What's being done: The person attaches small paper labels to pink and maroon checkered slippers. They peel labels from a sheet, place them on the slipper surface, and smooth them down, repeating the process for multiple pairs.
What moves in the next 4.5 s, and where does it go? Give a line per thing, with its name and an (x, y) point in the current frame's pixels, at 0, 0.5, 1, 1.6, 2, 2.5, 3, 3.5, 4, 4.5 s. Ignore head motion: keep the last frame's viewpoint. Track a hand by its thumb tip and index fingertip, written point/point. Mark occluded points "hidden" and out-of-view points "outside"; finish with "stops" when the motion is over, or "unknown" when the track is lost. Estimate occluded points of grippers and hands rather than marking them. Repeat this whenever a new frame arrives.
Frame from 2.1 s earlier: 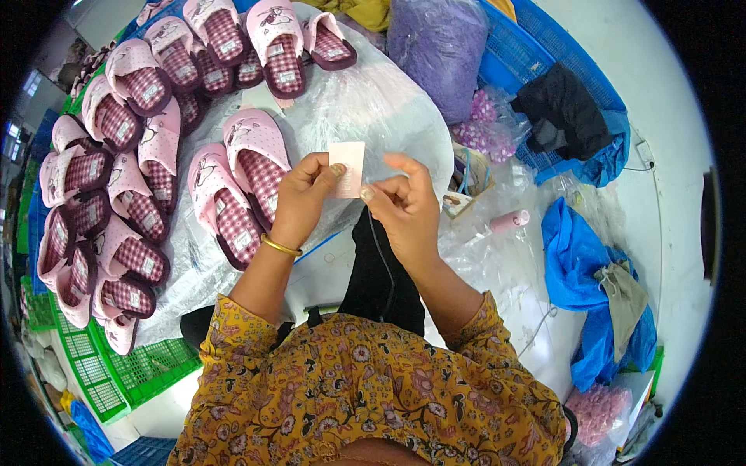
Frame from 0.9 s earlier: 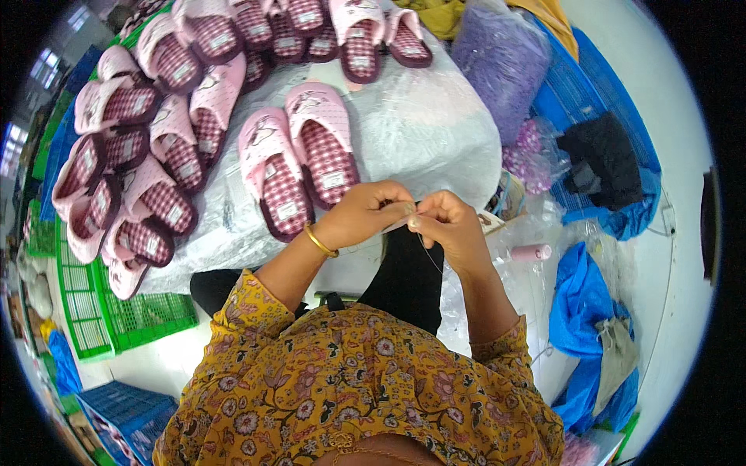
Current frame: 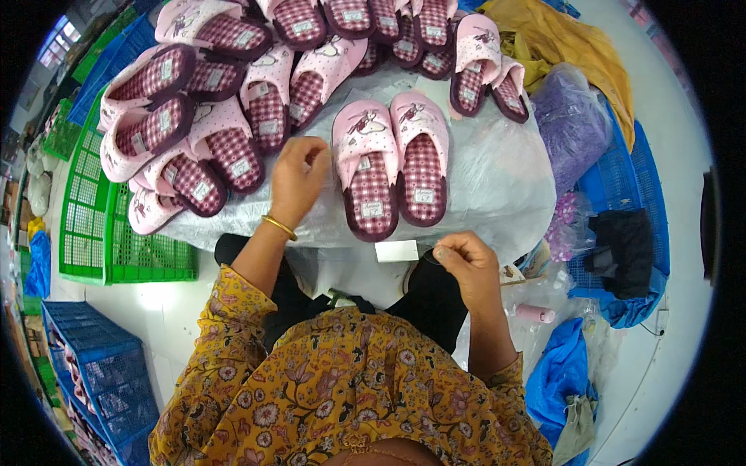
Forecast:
pink checkered slipper: (366, 169) (366, 169) (366, 169) (366, 169) (366, 169) (366, 169) (393, 164) (432, 179) stops
pink checkered slipper: (421, 157) (421, 157) (421, 157) (421, 157) (421, 157) (421, 157) (454, 151) (485, 166) stops
small pink paper tag: (396, 250) (423, 257) (428, 258) (434, 260) (435, 267) (435, 258) (435, 248) hidden hidden hidden
needle with thin string: (430, 250) (437, 240) (439, 243) (449, 247) (440, 238) (451, 203) hidden hidden hidden hidden
white printed paper tag: hidden hidden hidden hidden (346, 62) (336, 98) (327, 132) (320, 164) stops
left hand: (326, 155)/(323, 147) (343, 99)/(344, 93) (353, 100)/(348, 95) (362, 74)/(357, 67) (347, 45)/(338, 50) (368, 148)/(388, 111) (433, 135)/(440, 128) (464, 181)/(482, 173) (433, 163)/(448, 138) (468, 177)/(487, 170)
right hand: (436, 252)/(438, 247) (440, 237)/(441, 234) (443, 243)/(444, 241) (453, 248)/(452, 248) (440, 239)/(440, 238) (452, 203)/(453, 201) (497, 223)/(500, 219) (486, 203)/(491, 199) (486, 200)/(492, 197) (486, 194)/(491, 191)

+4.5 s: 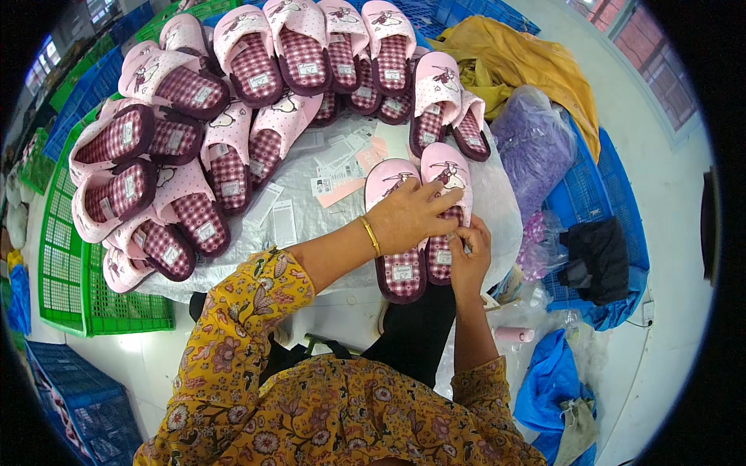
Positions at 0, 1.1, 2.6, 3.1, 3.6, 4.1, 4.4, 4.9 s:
pink checkered slipper: (397, 233) (312, 240) (301, 226) stops
pink checkered slipper: (446, 210) (352, 206) stops
left hand: (431, 225)/(449, 216) (307, 211)/(342, 193) (434, 326)/(442, 320) (439, 329)/(447, 324) (438, 331)/(447, 326) (439, 331)/(447, 326) (433, 330)/(444, 325) (430, 335)/(444, 329)
right hand: (451, 236)/(456, 233) (376, 270)/(386, 270) (430, 338)/(439, 342) (426, 331)/(423, 332) (398, 331)/(408, 334) (379, 360)/(382, 359) (400, 336)/(405, 333) (392, 325)/(409, 333)

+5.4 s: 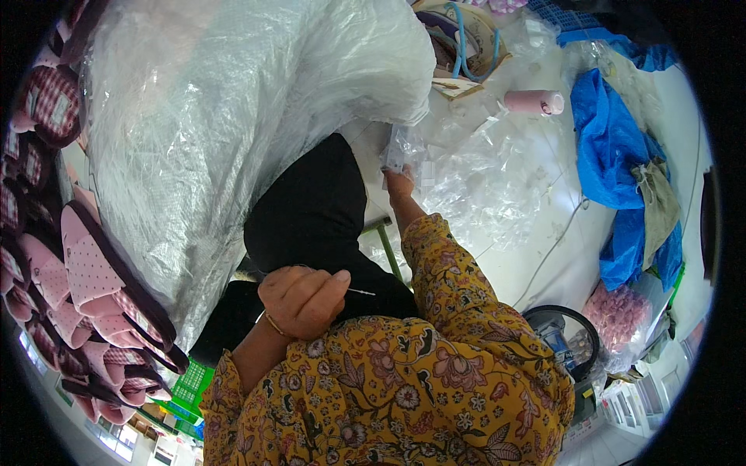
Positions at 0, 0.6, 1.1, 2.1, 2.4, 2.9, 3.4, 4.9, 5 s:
needle with thin string: (361, 291) (361, 282) (347, 248) hidden hidden (224, 308) (224, 305) hidden hidden
stack of long white labels: (400, 149) (404, 165) (427, 279) (229, 455) (226, 446) (48, 352) (85, 281) (103, 222) (103, 222)
left hand: (338, 283)/(348, 277) (339, 275)/(345, 269) (335, 258)/(334, 250) (186, 311)/(248, 291) (184, 310)/(243, 289) (209, 303)/(249, 322) (215, 305)/(248, 320) (253, 335)/(261, 316) (250, 336)/(257, 318)
right hand: (380, 170)/(394, 162) (398, 177)/(399, 174) (456, 230)/(448, 224) (329, 336)/(297, 364) (323, 341)/(294, 364) (91, 292)/(68, 311) (162, 250)/(145, 229) (243, 330)/(215, 302) (245, 336)/(215, 313)

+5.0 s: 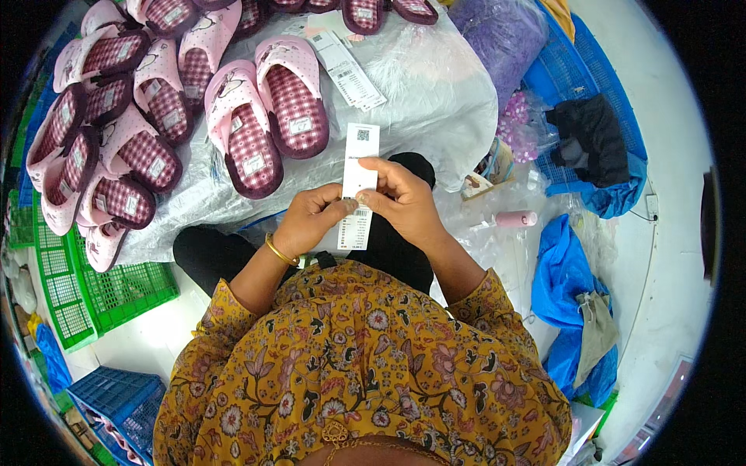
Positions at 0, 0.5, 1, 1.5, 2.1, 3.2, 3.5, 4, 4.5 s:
long white barcode label: (359, 186) (353, 203) (352, 223) (353, 219) (350, 214) (357, 206) (351, 224) (354, 224) hidden
left hand: (351, 207)/(359, 202) (351, 215)/(355, 214) (355, 211)/(352, 205) (352, 191)/(351, 195) (352, 188)/(348, 185) (350, 211)/(353, 199) (354, 207)/(357, 210) (355, 207)/(351, 208) (339, 191)/(336, 181)
right hand: (360, 197)/(361, 166) (364, 207)/(363, 188) (367, 205)/(368, 194) (364, 193)/(366, 183) (373, 177)/(368, 178) (369, 199)/(369, 195) (365, 215)/(366, 209) (364, 220)/(364, 208) (364, 203)/(366, 194)

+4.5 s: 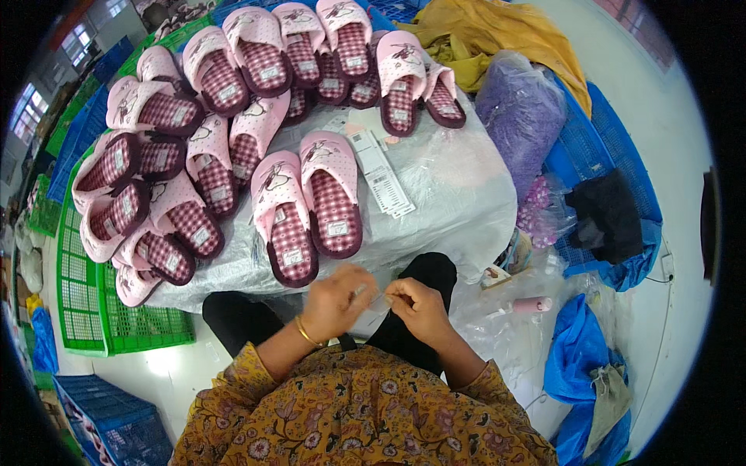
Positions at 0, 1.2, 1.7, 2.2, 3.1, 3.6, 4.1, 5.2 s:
pink checkered slipper: (284, 218) (349, 205) stops
pink checkered slipper: (331, 193) (397, 173) stops
small pink paper tag: hidden (388, 287) (381, 276) hidden hidden hidden (306, 303) hidden
needle with thin string: (388, 297) (416, 282) (394, 281) (391, 289) hidden hidden (305, 279) (311, 296)
long white barcode label: hidden (400, 296) (383, 304) (376, 304) (303, 283) (295, 297) (287, 311) hidden
white printed paper tag: hidden (249, 206) (249, 201) (249, 196) (278, 289) (300, 284) (305, 316) hidden
left hand: (366, 288)/(365, 279) (367, 180)/(381, 164) (257, 191)/(267, 182) (252, 172)/(252, 167) (284, 259)/(293, 244) (295, 262)/(306, 246) (294, 283)/(300, 281) (293, 179)/(286, 174)
right hand: (387, 299)/(390, 291) (418, 288)/(419, 282) (397, 284)/(399, 278) (392, 292)/(394, 285) (304, 257)/(312, 240) (309, 255)/(314, 242) (303, 287)/(307, 277) (313, 296)/(314, 286)

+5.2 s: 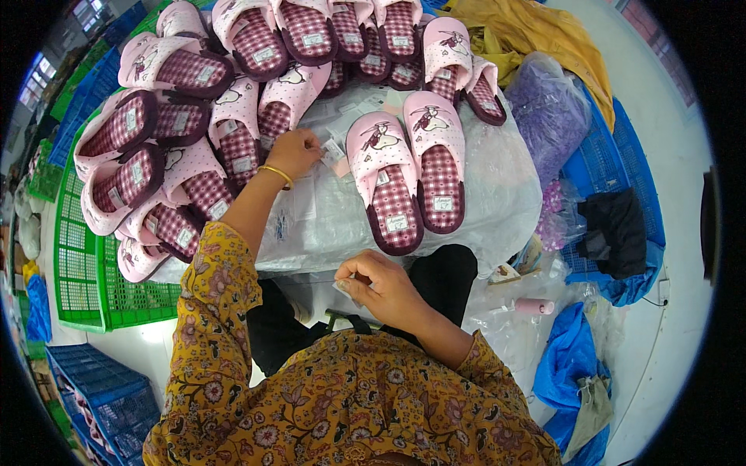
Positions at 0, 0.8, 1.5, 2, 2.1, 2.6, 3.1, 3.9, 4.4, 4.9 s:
pink checkered slipper: (437, 161) (437, 161) (437, 161) (437, 161) (437, 161) (431, 150) stops
small pink paper tag: hidden (350, 298) (391, 295) (419, 292) (424, 291) hidden hidden hidden (429, 250) (428, 259)
needle with thin string: (340, 283) (345, 232) (358, 255) (425, 224) (431, 196) hidden hidden (422, 163) (407, 189) hidden
long white barcode label: hidden (346, 283) (357, 297) (413, 276) (441, 260) (426, 251) (428, 253) (424, 251) (412, 255) (413, 259)
small white QR-code tag: (331, 151) (340, 222) (335, 282) hidden hidden hidden hidden hidden hidden hidden
left hand: (322, 156)/(314, 149) (328, 222)/(328, 218) (336, 254)/(333, 253) (407, 202)/(419, 186) (418, 178)/(427, 167) (410, 161)/(411, 157) (408, 162)/(411, 157) (407, 151)/(411, 146) (381, 178)/(393, 171) (381, 184)/(401, 175)
right hand: (343, 283)/(344, 273) (343, 233)/(345, 224) (362, 276)/(366, 257) (427, 225)/(426, 220) (432, 202)/(433, 193) (420, 188)/(430, 173) (417, 179)/(430, 168) (425, 170)/(422, 159) (410, 190)/(412, 179) (409, 196)/(418, 179)

